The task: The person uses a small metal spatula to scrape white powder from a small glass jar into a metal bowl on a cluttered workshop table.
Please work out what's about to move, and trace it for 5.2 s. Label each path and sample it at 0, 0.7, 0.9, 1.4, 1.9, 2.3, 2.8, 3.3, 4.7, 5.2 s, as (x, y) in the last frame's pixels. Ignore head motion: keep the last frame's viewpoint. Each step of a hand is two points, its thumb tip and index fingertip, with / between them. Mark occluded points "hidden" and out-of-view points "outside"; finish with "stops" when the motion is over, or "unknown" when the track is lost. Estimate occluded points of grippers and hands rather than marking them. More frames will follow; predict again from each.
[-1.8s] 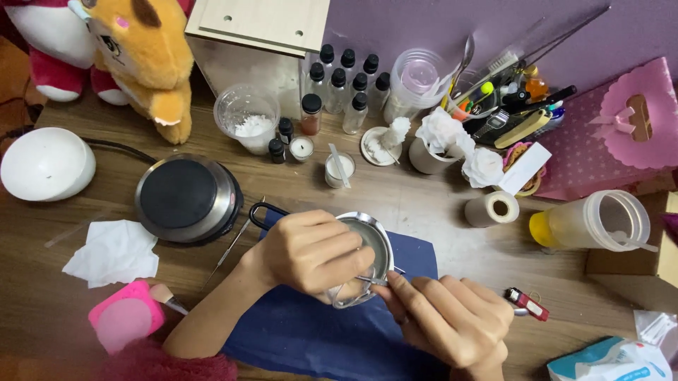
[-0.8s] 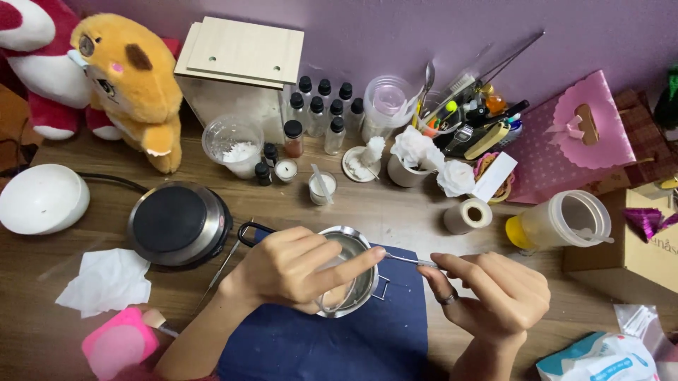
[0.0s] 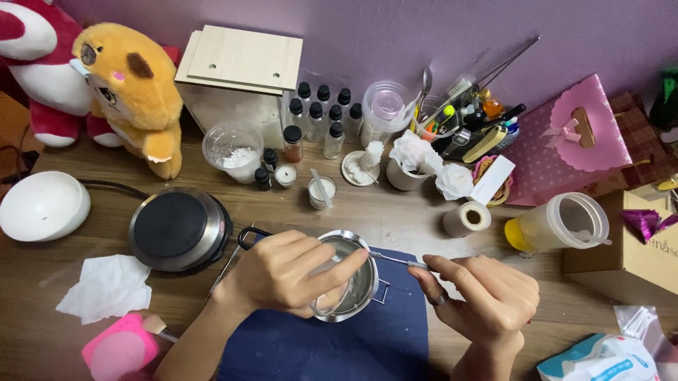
small clear glass jar: (327, 295) (328, 294) (327, 295) (321, 282) (326, 294) (325, 284) (326, 287) (326, 287) (332, 263) (330, 273)
small metal spatula: (417, 265) (418, 269) (416, 270) (385, 290) (370, 288) (368, 275) (371, 274) (370, 274) (383, 280) (379, 281)
left hand: (344, 273)/(366, 252) (341, 283)/(356, 260) (336, 273)/(363, 258) (338, 268)/(327, 252) (344, 278)/(341, 262) (337, 275)/(340, 254) (330, 299)/(342, 259) (334, 300)/(340, 260) (353, 285)/(340, 243) (349, 255)/(345, 247)
right hand: (411, 264)/(430, 264) (412, 269)/(430, 268) (411, 270)/(428, 270) (378, 291)/(395, 284) (355, 288)/(380, 281) (357, 276)/(375, 272) (359, 276)/(383, 275) (357, 277)/(381, 277) (394, 282)/(396, 278) (384, 283)/(390, 275)

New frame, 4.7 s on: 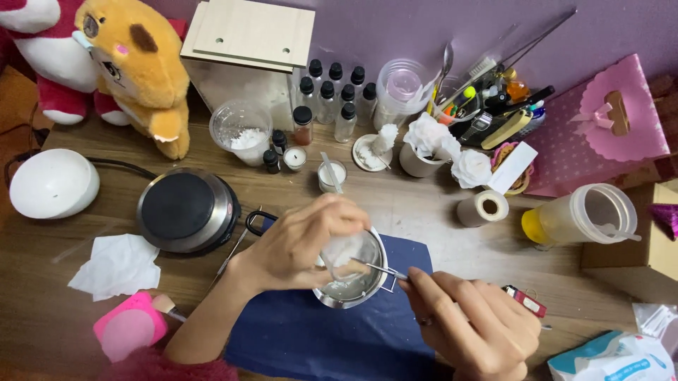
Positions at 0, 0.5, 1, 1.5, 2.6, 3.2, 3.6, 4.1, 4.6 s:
small clear glass jar: (345, 254) (343, 265) (343, 282) (342, 283) (344, 285) (342, 278) (340, 278) (343, 277) (344, 281)
small metal spatula: (400, 275) (396, 275) (383, 284) (385, 286) (385, 291) (379, 286) (382, 289) (376, 284) (375, 285)
left hand: (367, 277)/(355, 233) (364, 247)/(360, 238) (367, 256)/(360, 252) (364, 261)/(358, 258) (363, 266)/(361, 259) (356, 248)/(357, 251) (359, 259)/(355, 253) (362, 254)/(357, 250) (369, 270)/(362, 260)
right hand: (413, 277)/(414, 273) (401, 278)/(408, 270) (388, 285)/(393, 279) (387, 287)/(396, 279) (387, 293)/(395, 283) (380, 287)/(391, 281) (382, 288)/(393, 282) (375, 287)/(388, 278) (377, 295)/(388, 279)

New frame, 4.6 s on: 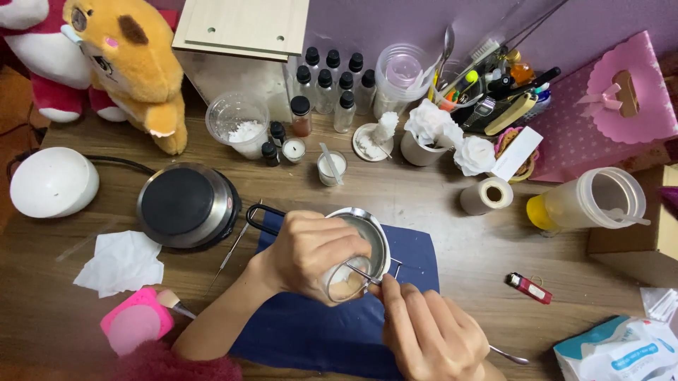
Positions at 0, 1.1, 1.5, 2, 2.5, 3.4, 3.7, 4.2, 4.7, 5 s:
small clear glass jar: (344, 278) (345, 281) (344, 279) (339, 267) (344, 259) (346, 258) (346, 258) (346, 264) (338, 270) (337, 261)
small metal spatula: (376, 282) (376, 277) (370, 274) (379, 285) (368, 276) (371, 273) (370, 285) (376, 275) (377, 286) (389, 286)
left hand: (370, 266)/(362, 256) (367, 262)/(363, 255) (369, 269)/(358, 253) (357, 249)/(348, 239) (358, 242)/(342, 235) (364, 241)/(348, 230) (367, 240)/(347, 230) (371, 245)/(351, 235) (363, 250)/(345, 240) (357, 241)/(344, 233)
right hand: (379, 291)/(389, 276) (382, 280)/(390, 275) (378, 274)/(385, 279) (384, 286)/(401, 299) (371, 280)/(378, 271) (375, 280)/(381, 265) (371, 290)/(380, 274) (376, 278)/(384, 266) (378, 290)/(392, 279) (386, 292)/(400, 281)

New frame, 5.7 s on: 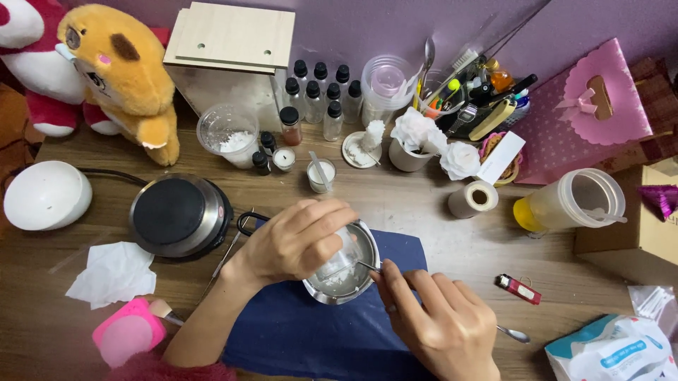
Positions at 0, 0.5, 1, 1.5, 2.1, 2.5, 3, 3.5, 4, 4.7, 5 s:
small clear glass jar: (336, 252) (331, 234) (331, 315) (314, 278) (313, 278) (321, 266) (325, 265) (321, 258) (312, 255) stops
small metal spatula: (376, 269) (400, 276) (425, 288) (413, 259) (413, 251) (407, 252) stops
left hand: (348, 238)/(335, 242) (351, 234)/(341, 204) (338, 345)/(348, 301) (329, 297)/(356, 243) (333, 294)/(356, 227) (316, 283)/(353, 228) (322, 282)/(353, 227) (329, 274)/(348, 220) (320, 277)/(303, 247) stops
right hand: (378, 269)/(389, 271) (395, 274)/(413, 283) (422, 287)/(433, 285) (414, 258)/(429, 266) (414, 251)/(429, 259) (410, 252)/(423, 258) (409, 253)/(424, 259) (406, 255)/(419, 258) (403, 256)/(416, 255) stops

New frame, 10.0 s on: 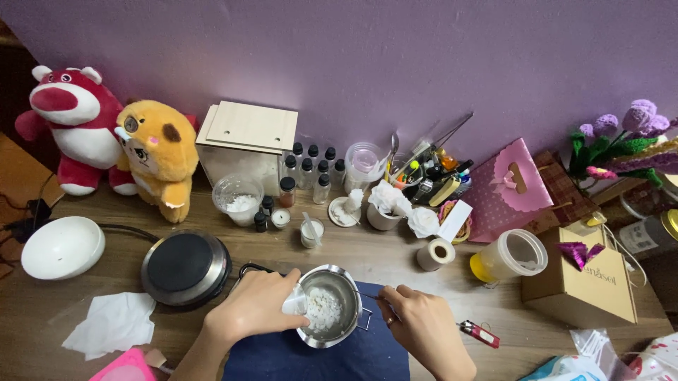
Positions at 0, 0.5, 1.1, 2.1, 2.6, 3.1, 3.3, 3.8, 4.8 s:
small clear glass jar: (295, 302) (294, 301) (294, 301) (293, 303) (280, 306) (281, 304) (280, 303) (280, 301) (303, 282)
left hand: (308, 323)/(286, 294) (309, 322)/(284, 296) (307, 322)/(285, 295) (308, 324)/(287, 292) (301, 329)/(284, 288) (302, 328)/(285, 289) (299, 326)/(285, 285) (298, 325)/(285, 283) (287, 253)/(302, 248)

